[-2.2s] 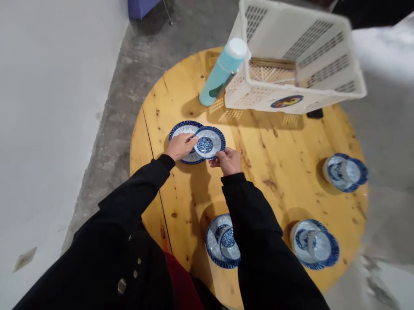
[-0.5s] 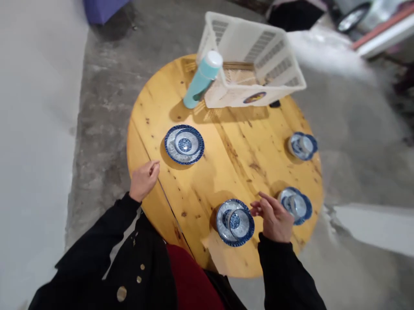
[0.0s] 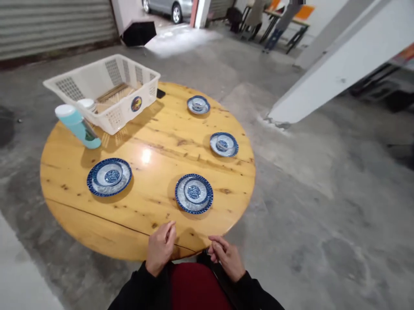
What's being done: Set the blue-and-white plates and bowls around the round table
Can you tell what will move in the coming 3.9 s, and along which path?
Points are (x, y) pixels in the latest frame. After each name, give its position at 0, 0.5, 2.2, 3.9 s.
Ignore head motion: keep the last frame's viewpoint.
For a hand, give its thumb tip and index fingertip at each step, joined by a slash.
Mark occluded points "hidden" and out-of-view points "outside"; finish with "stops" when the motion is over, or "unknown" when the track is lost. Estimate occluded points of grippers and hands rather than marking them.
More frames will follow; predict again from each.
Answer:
left hand: (174, 227)/(179, 223) (291, 247)/(287, 246) (296, 110)/(292, 113) (217, 61)/(215, 65)
right hand: (213, 240)/(210, 239) (321, 258)/(306, 253) unknown

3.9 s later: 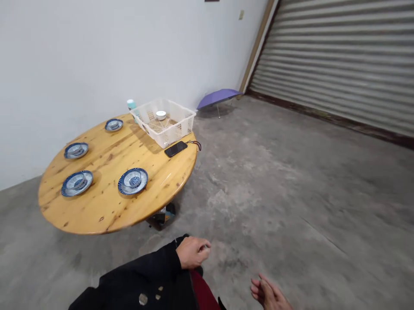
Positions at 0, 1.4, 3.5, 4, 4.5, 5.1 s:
stack of small white dishes: (161, 115) (161, 115) (162, 116) (155, 106) (153, 100) (188, 191)
left hand: (207, 251)/(212, 250) (193, 144)/(194, 148) (163, 115)/(162, 118) (155, 107)/(153, 110) (154, 106)/(149, 108) (189, 192)/(186, 201)
right hand: (256, 270)/(255, 270) (214, 121)/(213, 126) unknown

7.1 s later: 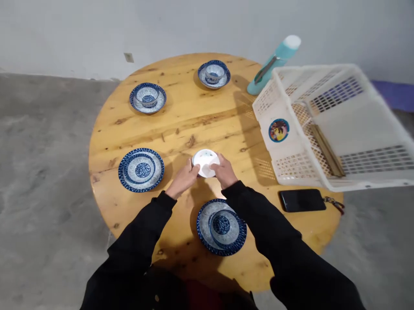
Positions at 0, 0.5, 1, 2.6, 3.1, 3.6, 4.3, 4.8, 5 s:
stack of small white dishes: (206, 163) (201, 140) (200, 136) (202, 132) stops
small white dish: hidden hidden hidden (288, 198) (268, 222) (268, 220) stops
right hand: (210, 166)/(208, 155) (204, 141)/(204, 134) (204, 139)/(205, 131) (294, 205)/(293, 211) (282, 233)/(276, 232) (282, 232)/(275, 230) stops

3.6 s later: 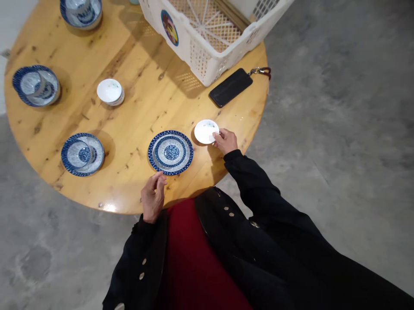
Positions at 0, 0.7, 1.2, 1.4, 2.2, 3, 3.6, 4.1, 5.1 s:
left hand: (162, 178)/(163, 174) (167, 178)/(168, 174) (167, 178)/(169, 174) (167, 178)/(169, 175) (166, 178)/(168, 174) (166, 180)/(167, 176) (167, 206)/(168, 199) (141, 223)/(147, 215) (70, 247)/(83, 234)
right hand: (214, 133)/(213, 135) (213, 136)/(211, 135) (213, 136)/(211, 136) (213, 136)/(211, 136) (214, 135)/(212, 135) (216, 134)/(215, 135) (218, 157)/(215, 155) (196, 200)/(198, 194) (114, 160)/(115, 161)

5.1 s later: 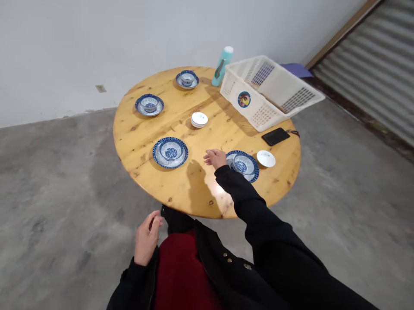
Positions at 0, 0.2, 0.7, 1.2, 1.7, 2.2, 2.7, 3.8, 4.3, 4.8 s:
small white dish: hidden hidden hidden hidden (204, 152) (201, 159) stops
left hand: (157, 217)/(159, 214) (157, 202)/(159, 201) (145, 170)/(147, 173) (148, 163)/(150, 166) (152, 156)/(155, 160) (152, 154)/(154, 158) (152, 154)/(154, 159) (152, 155)/(154, 159) (144, 150)/(147, 154) (128, 149)/(132, 153)
right hand: (207, 152)/(206, 154) (206, 137)/(206, 139) unknown

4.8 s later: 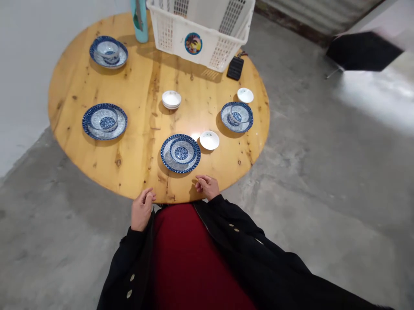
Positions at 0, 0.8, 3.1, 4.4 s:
small white dish: hidden hidden (170, 93) (120, 154)
left hand: (151, 191)/(153, 189) (158, 195)/(160, 192) (91, 156)/(99, 159) (88, 126)/(87, 129)
right hand: (198, 177)/(196, 178) (194, 179)/(191, 179) (173, 105)/(173, 104) (116, 157)/(127, 157)

